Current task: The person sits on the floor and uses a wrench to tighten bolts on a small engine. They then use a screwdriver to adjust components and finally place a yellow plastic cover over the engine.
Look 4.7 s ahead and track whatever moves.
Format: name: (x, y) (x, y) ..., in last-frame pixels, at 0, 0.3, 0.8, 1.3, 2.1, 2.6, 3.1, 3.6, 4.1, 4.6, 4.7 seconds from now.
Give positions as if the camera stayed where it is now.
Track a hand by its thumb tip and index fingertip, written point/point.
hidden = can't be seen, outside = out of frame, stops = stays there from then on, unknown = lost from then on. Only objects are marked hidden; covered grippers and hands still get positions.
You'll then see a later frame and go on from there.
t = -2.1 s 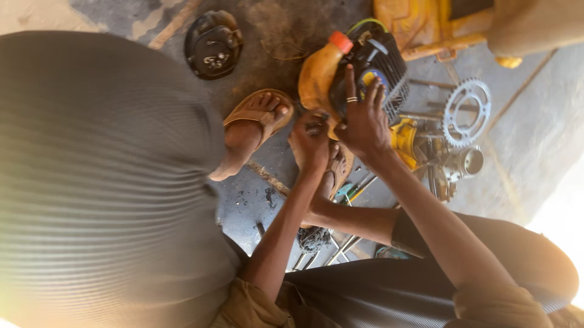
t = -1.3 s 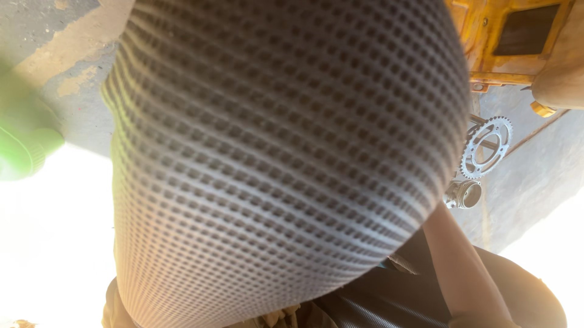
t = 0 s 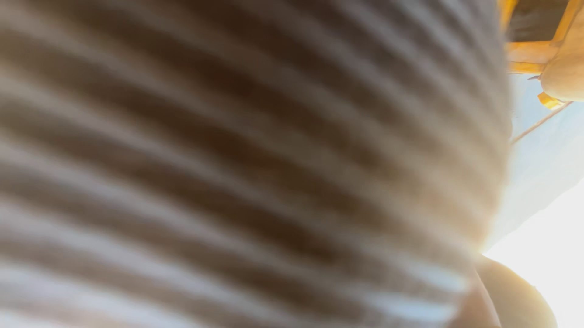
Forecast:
yellow fuel tank with orange cap: hidden (369, 42) (380, 66) (381, 69) (365, 98) (369, 100) (380, 107) (378, 106) (379, 110) (382, 100) (381, 98)
small black engine with blue and yellow label: hidden (422, 63) (432, 87) (433, 87) (433, 92) (435, 99) stops
left hand: (362, 99)/(387, 53) (362, 90)/(397, 43) (363, 124)/(404, 79) (369, 129)/(406, 79) (361, 143)/(370, 135) (370, 148)/(372, 135) (373, 149)/(379, 135) (372, 149)/(383, 127) (380, 143)/(372, 89) (392, 113)/(376, 64) (391, 114)/(377, 63)
right hand: (378, 131)/(419, 78) (370, 109)/(420, 50) (388, 133)/(429, 81) (387, 132)/(437, 80) (391, 137)/(434, 89) (398, 146)/(427, 115) (388, 153)/(396, 140) (385, 156)/(390, 149) (385, 144)/(391, 144) (389, 148)/(390, 141) (390, 147)/(388, 137)

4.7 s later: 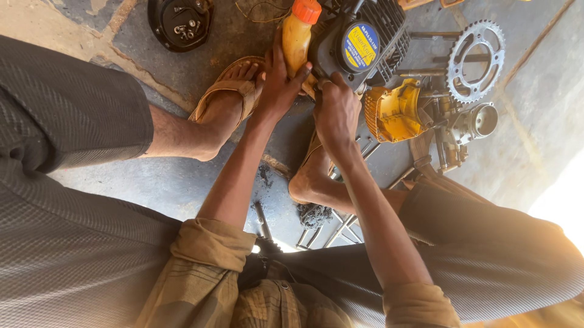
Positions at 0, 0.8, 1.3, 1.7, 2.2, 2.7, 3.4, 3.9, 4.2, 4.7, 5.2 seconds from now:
yellow fuel tank with orange cap: (297, 51) (295, 58) (298, 53) (290, 55) (284, 61) (285, 49) (287, 44) (293, 44) (295, 36) (294, 24) (301, 22)
left hand: (314, 63)/(280, 20) (326, 93)/(280, 25) (322, 78)/(288, 17) (313, 61)/(287, 18) (302, 68)/(284, 37) (310, 50)/(285, 32) (303, 42)/(284, 34) (308, 38)/(282, 18) (307, 34)/(280, 16) (307, 28)/(280, 10) (311, 28)/(286, 13)
right hand: (325, 94)/(320, 85) (326, 100)/(333, 104) (357, 108)/(361, 109) (342, 99)/(347, 98) (345, 106)/(340, 103) (348, 102)/(343, 101) (340, 103)/(370, 57) (332, 105)/(320, 35) (336, 91)/(313, 25) (335, 50)/(313, 27) (338, 32)/(319, 28)

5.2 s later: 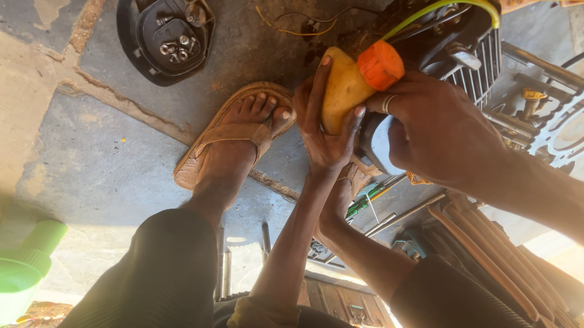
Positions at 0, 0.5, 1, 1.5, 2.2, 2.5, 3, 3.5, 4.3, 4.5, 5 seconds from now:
yellow fuel tank with orange cap: (345, 89) (360, 89) (363, 80) (363, 74) (360, 75) (365, 71) (357, 69) (355, 70) (343, 84) (330, 100) (361, 109)
left hand: (359, 108)/(324, 67) (372, 109)/(338, 70) (372, 100)/(341, 64) (370, 99)/(341, 61) (371, 93)/(341, 61) (374, 92)/(343, 61) (379, 96)/(338, 42) (379, 96)/(344, 41) (373, 108)/(344, 59) (368, 118)/(340, 67) (402, 93)/(383, 34)
right hand: (400, 125)/(370, 107) (414, 129)/(388, 107) (409, 132)/(387, 102) (395, 162)/(384, 122) (389, 117)/(402, 70) (372, 131)/(381, 85) (403, 118)/(424, 76) (408, 105)/(442, 69) (386, 179)/(376, 175) (404, 184)/(410, 158) (404, 213)/(402, 207)

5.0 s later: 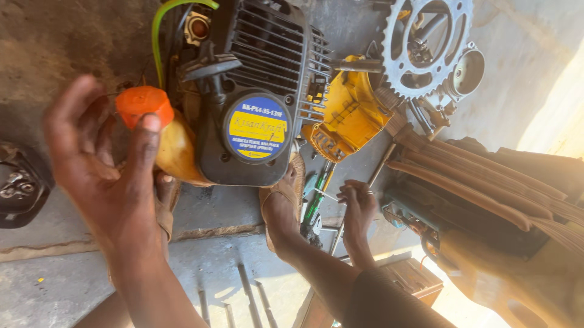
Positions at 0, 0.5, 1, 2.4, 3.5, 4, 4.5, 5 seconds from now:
yellow fuel tank with orange cap: (175, 150) (180, 146) (177, 132) stops
left hand: (163, 130)/(94, 94) (200, 120)/(146, 91) (350, 215)/(349, 211) (221, 62)/(209, 51) (337, 134)/(357, 103) (289, 150)/(314, 146) (283, 156)/(322, 145) (203, 225)/(231, 167)
right hand: (348, 187)/(345, 181) (348, 178)/(349, 168) (341, 171)/(351, 161) (260, 186)/(296, 148) (268, 180)/(282, 157) (271, 176)/(285, 153) (269, 181)/(280, 158) (275, 181)/(285, 155)

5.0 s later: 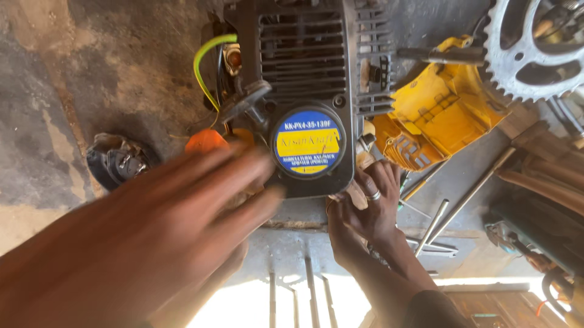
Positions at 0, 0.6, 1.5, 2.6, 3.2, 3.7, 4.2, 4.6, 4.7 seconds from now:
small black engine with blue and yellow label: (303, 96) (303, 96) (303, 96) (303, 96) (303, 96) (303, 96) (309, 98) (314, 93) (315, 92)
left hand: (234, 255)/(265, 198) (262, 207)/(273, 180) (263, 206)/(272, 184) (266, 193)/(351, 168) (264, 185)/(349, 180) (263, 171)/(332, 183) (292, 177)/(351, 176) (309, 182)/(360, 173) (308, 181)/(362, 172)
right hand: (338, 191)/(349, 166) (366, 193)/(389, 176) (364, 189)/(387, 175) (364, 154)/(366, 137) (358, 152)/(359, 139) (371, 183)/(367, 171) (314, 209)/(322, 195) (310, 211)/(311, 192) (314, 207)/(314, 190)

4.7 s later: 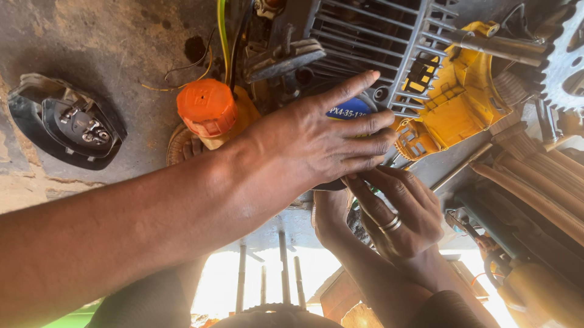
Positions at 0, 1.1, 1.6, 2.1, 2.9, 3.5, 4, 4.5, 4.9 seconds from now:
small black engine with blue and yellow label: (347, 62) (346, 81) (340, 76) stops
T-handle hex wrench with teal grip: (377, 177) (377, 177) (377, 177) (380, 175) (465, 191) (460, 195) (441, 227) (440, 215) (439, 236)
left hand: (316, 162)/(375, 158) (314, 169)/(382, 142) (321, 179)/(367, 163) (324, 180)/(374, 157) (370, 202)/(378, 202) (348, 205)/(374, 195) (369, 222)/(381, 214) (353, 213)/(378, 209) (355, 213)/(379, 208)
right hand: (338, 197)/(347, 181) (362, 188)/(387, 181) (365, 190)/(371, 170) (375, 176)/(380, 164) (315, 170)/(322, 158) (320, 173)/(318, 175) (320, 179)/(317, 178) (316, 183)/(317, 177) (307, 183)/(319, 160)

